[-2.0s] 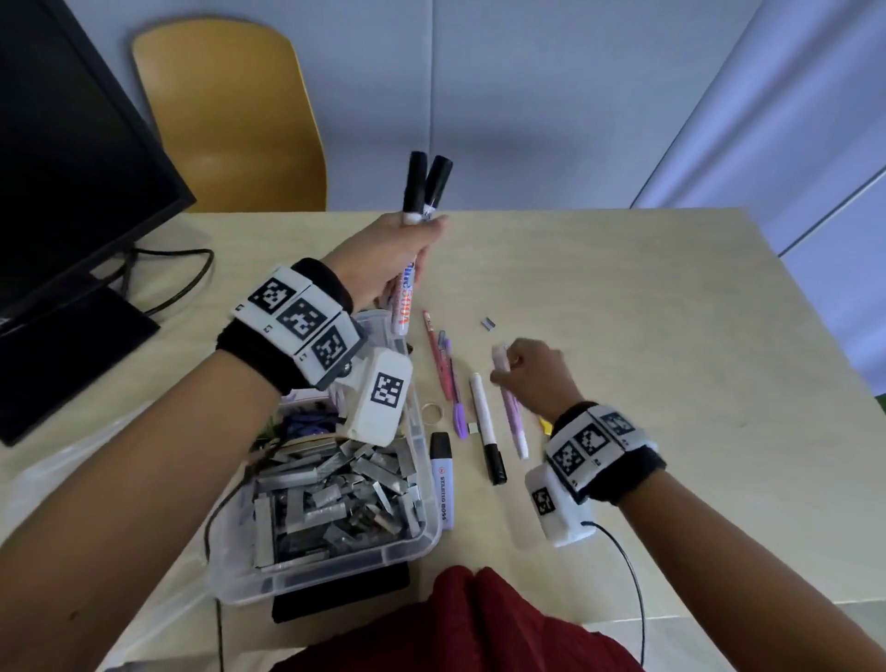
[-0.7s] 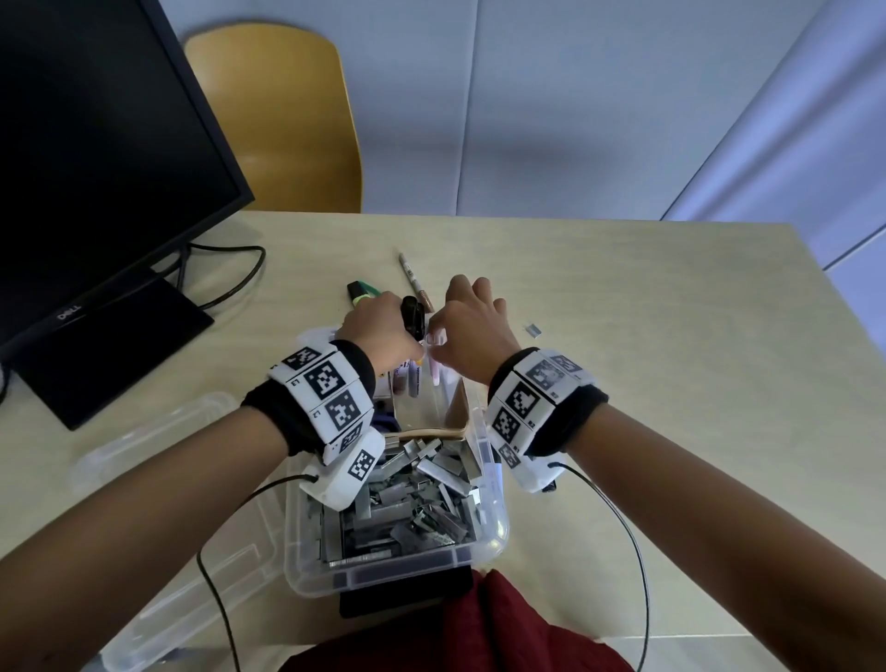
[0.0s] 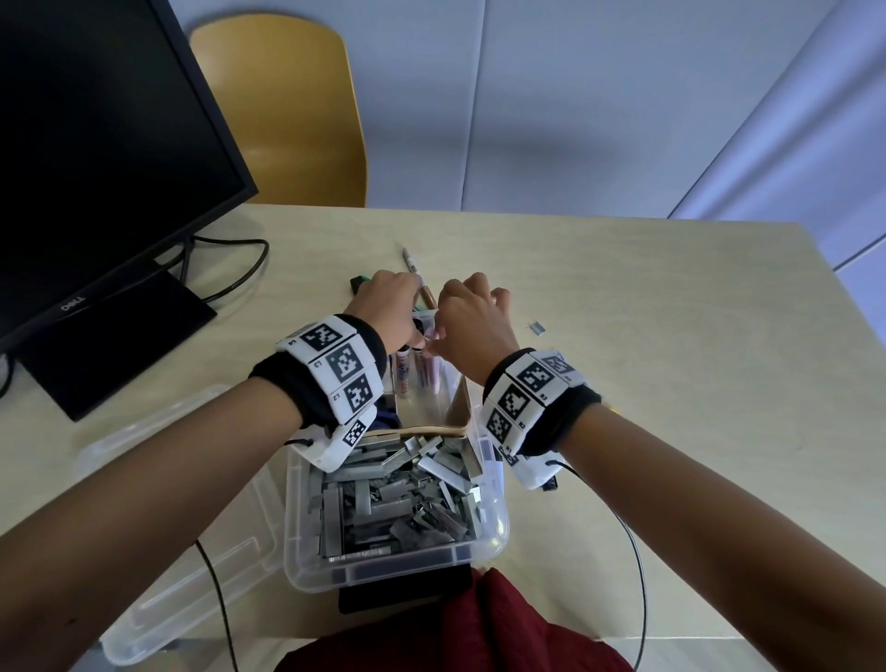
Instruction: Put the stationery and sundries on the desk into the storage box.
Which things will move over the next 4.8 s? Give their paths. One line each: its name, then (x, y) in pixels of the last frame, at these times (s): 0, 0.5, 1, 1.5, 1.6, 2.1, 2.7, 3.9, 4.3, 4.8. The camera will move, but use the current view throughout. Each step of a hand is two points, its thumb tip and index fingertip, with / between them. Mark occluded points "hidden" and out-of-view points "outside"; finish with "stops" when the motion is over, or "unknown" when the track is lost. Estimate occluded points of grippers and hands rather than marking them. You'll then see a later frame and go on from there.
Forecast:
bunch of black-capped markers: (411, 366) (404, 364) (413, 359) (408, 357) (410, 358) (414, 360) (413, 361) (397, 343) hidden hidden
slim grey patterned pen: (417, 277) (417, 277) (417, 275) (418, 288) (420, 276) (437, 259) (467, 230) (404, 365) (409, 375) (415, 387)
long flat black case: hidden hidden hidden hidden hidden hidden (447, 240) (414, 389) (407, 375) (423, 371)
left hand: (423, 334)/(412, 309) (434, 329)/(417, 320) (426, 330)/(405, 317) (428, 326)/(404, 316) (428, 326)/(406, 315) (428, 326)/(413, 323) (426, 332)/(420, 315) (379, 300)/(397, 307) (395, 358)/(411, 317) (416, 358)/(425, 319)
right hand: (426, 333)/(439, 326) (442, 317)/(437, 323) (444, 296)/(428, 298) (441, 301)/(433, 298) (448, 301)/(435, 290) (430, 342)/(435, 318) (498, 254)/(479, 246) (411, 365)/(407, 358) (420, 356)/(405, 321) (438, 337)/(426, 316)

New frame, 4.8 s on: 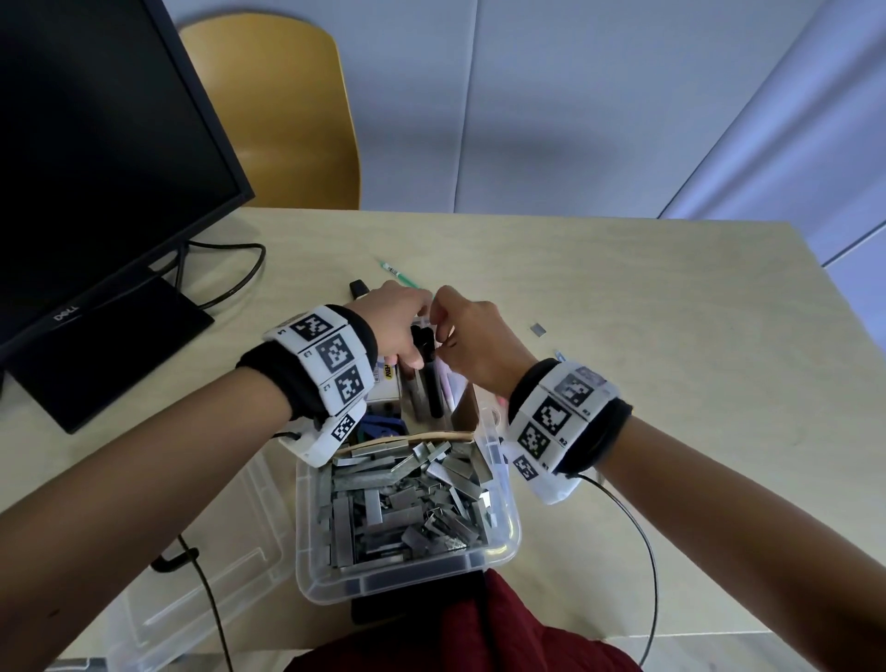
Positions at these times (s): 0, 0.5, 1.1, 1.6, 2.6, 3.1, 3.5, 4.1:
long flat black case: (431, 377) (444, 375) (446, 367) (439, 368) (437, 387) (436, 398) stops
bunch of pink and purple pens: (479, 337) (479, 337) (500, 349) (489, 339) (434, 374) (408, 391) (414, 383) (418, 392)
left hand: (421, 363)/(429, 324) (450, 348)/(439, 327) (452, 348)/(437, 319) (425, 360)/(425, 324) (407, 363)/(424, 334) (388, 387)/(417, 327) (405, 371)/(417, 337) (430, 352)/(418, 319)
right hand: (444, 342)/(431, 321) (513, 324)/(501, 326) (497, 356)/(508, 361) (485, 352)/(489, 362) (417, 380)/(405, 375) (418, 368)/(421, 376) (435, 336)/(425, 349) (556, 367)/(554, 371)

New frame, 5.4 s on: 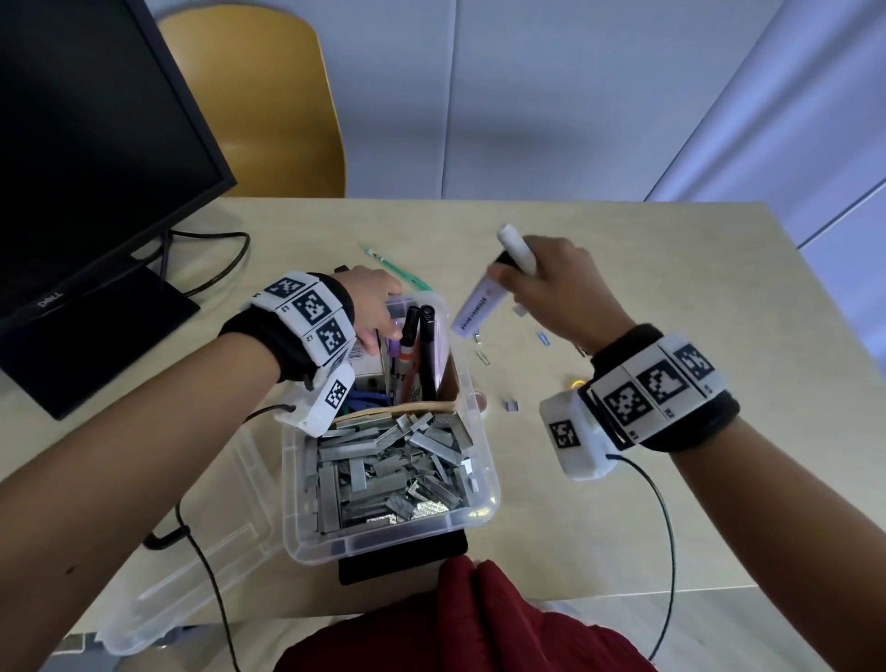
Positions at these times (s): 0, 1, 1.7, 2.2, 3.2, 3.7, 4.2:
slim white marker with black cap: (516, 256) (384, 366) (405, 365) stops
lilac highlighter with black cap: (483, 298) (472, 313) hidden hidden hidden hidden hidden
green pen: (399, 272) (399, 272) (399, 272) (399, 272) (399, 272) (396, 270) (404, 247)
yellow-green highlighter: (342, 272) (342, 272) (342, 272) (342, 272) (342, 272) (351, 285) (360, 259)
left hand: (404, 337)/(400, 306) (365, 314)/(368, 314) (365, 310)/(364, 311) (365, 309)/(366, 301) (335, 239)/(342, 246) (337, 289)/(354, 289) (350, 280)/(351, 278)
right hand: (491, 261)/(505, 277) (411, 349)/(397, 348) (410, 366)/(395, 349) (402, 329)/(391, 327) (430, 261)/(421, 274) (421, 285)/(424, 279) (417, 216)/(416, 217)

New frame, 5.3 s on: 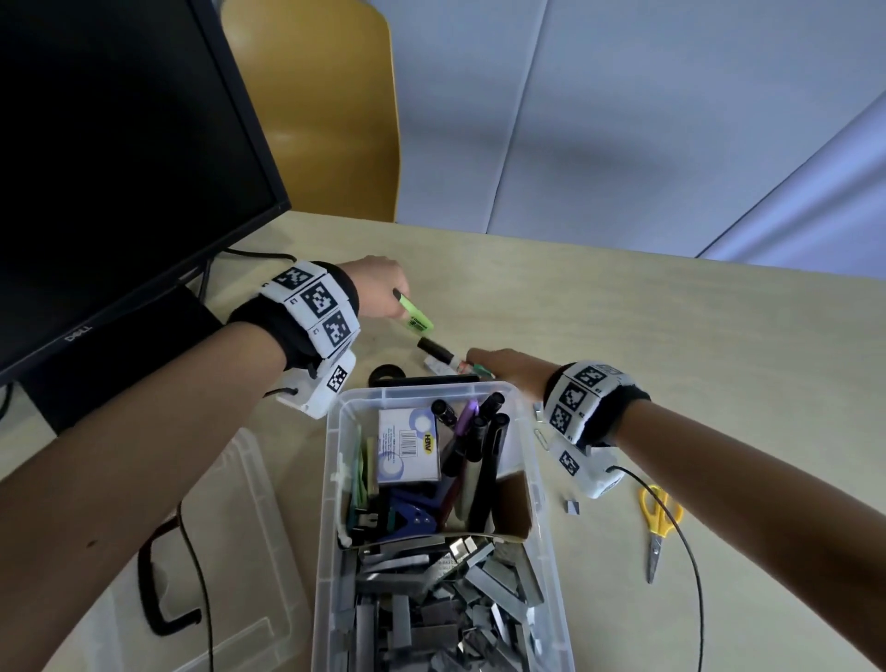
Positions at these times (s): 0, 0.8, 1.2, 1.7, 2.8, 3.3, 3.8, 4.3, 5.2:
green pen: (480, 371) (535, 426) (527, 445) hidden (505, 489) (508, 472) stops
yellow-green highlighter: (413, 312) (427, 365) (450, 477) (463, 491) (481, 495) stops
whiteboard marker with black cap: (448, 358) (508, 444) (503, 463) (502, 452) (483, 432) stops
white patterned eraser: (439, 367) (439, 367) (439, 367) (439, 367) (439, 367) (439, 367) (439, 367) (439, 368) (532, 400)
black tape roll: (388, 376) (388, 376) (388, 376) (388, 376) (388, 376) (388, 376) (388, 376) (392, 375) (408, 367)
left hand: (406, 313)/(390, 315) (434, 347)/(431, 346) (469, 453)/(451, 445) (468, 480)/(463, 446) (453, 388)/(449, 374) (454, 324)/(449, 327) (439, 337)/(438, 331) (378, 382)/(381, 362) (390, 371)/(396, 351)
right hand: (475, 381)/(477, 377) (490, 447)/(507, 467) (493, 487)/(506, 482) (499, 461)/(492, 434) (481, 475)/(507, 482) (507, 395)/(502, 368) (502, 359)/(481, 389) (469, 404)/(440, 390) (520, 397)/(516, 399)

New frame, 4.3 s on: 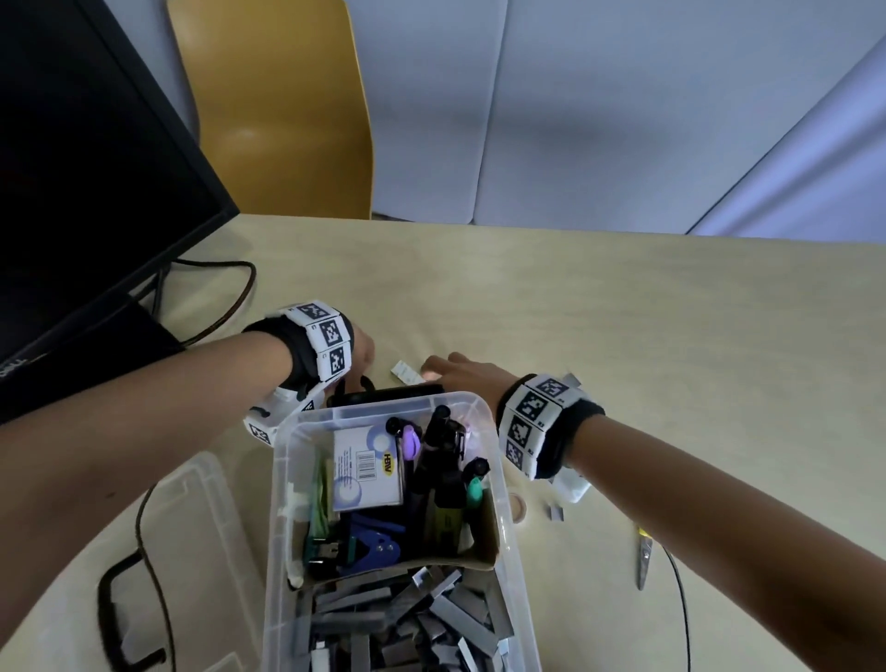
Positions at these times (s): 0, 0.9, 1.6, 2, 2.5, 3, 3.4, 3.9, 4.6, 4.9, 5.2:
white patterned eraser: (408, 374) (507, 402) (380, 450) (308, 501) (314, 498) hidden hidden hidden hidden hidden hidden
small clear tape roll: (515, 507) (515, 507) (515, 507) (515, 507) (515, 507) (515, 507) (520, 498) (515, 408) hidden hidden hidden
black tape roll: (357, 387) (367, 380) (332, 425) hidden hidden hidden hidden hidden hidden hidden hidden
left hand: (346, 393)/(347, 372) (358, 381)/(360, 360) (352, 352)/(346, 350) (316, 407)/(310, 412) (303, 417)/(318, 407) (420, 400)/(426, 389) (454, 405)/(457, 387) (441, 406)/(444, 387) (396, 401)/(405, 385) (395, 399)/(404, 380) (394, 401)/(398, 387)
right hand: (443, 410)/(413, 397) (496, 400)/(492, 402) (383, 413)/(373, 405) (315, 449)/(316, 449) (318, 434)/(316, 426) (496, 379)/(479, 394) (516, 528)/(503, 485) (498, 418)/(489, 384) (450, 518)/(434, 504) (446, 504)/(445, 536) (453, 513)/(444, 546)

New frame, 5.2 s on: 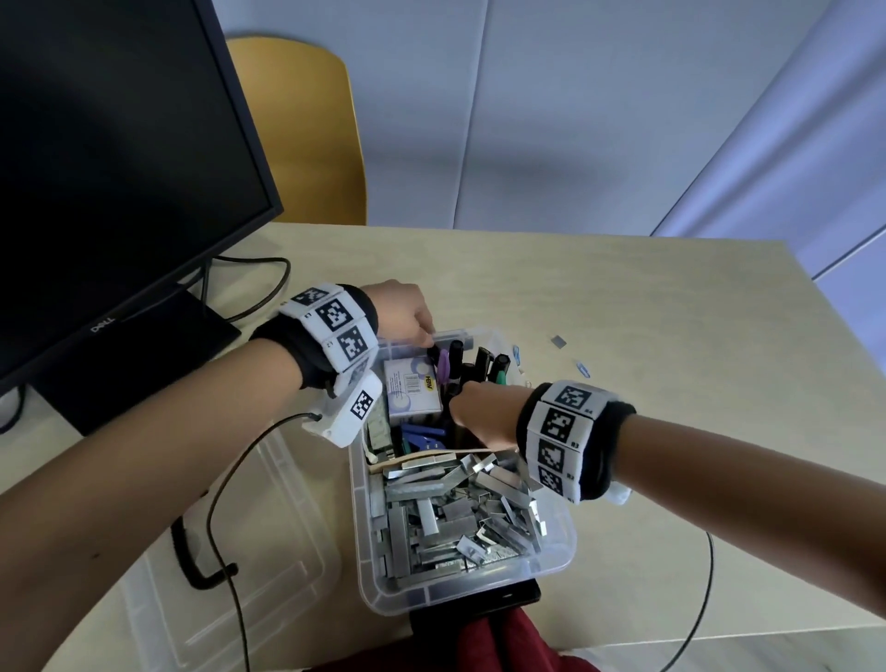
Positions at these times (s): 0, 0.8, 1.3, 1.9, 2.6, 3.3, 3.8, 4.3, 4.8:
black tape roll: hidden (390, 343) (388, 280) (465, 395) (455, 427) (466, 421) stops
small block of staples: (557, 441) (557, 441) (557, 441) (557, 441) (557, 441) (557, 441) (557, 441) (557, 441) (518, 444)
left hand: (431, 334)/(430, 332) (391, 344)/(387, 339) (374, 265)/(401, 271) (437, 356)/(445, 371) (456, 334)/(468, 322) (502, 331)/(471, 343) (500, 325)/(485, 331) (502, 322)/(486, 327) (506, 316)/(494, 323)
right hand: (484, 414)/(484, 425) (459, 391)/(413, 347) (453, 345)/(426, 337) (480, 397)/(467, 375) (473, 411)/(451, 410) (541, 370)/(520, 374) (526, 371)/(522, 372) (548, 346)/(539, 353) (527, 446)/(530, 456)

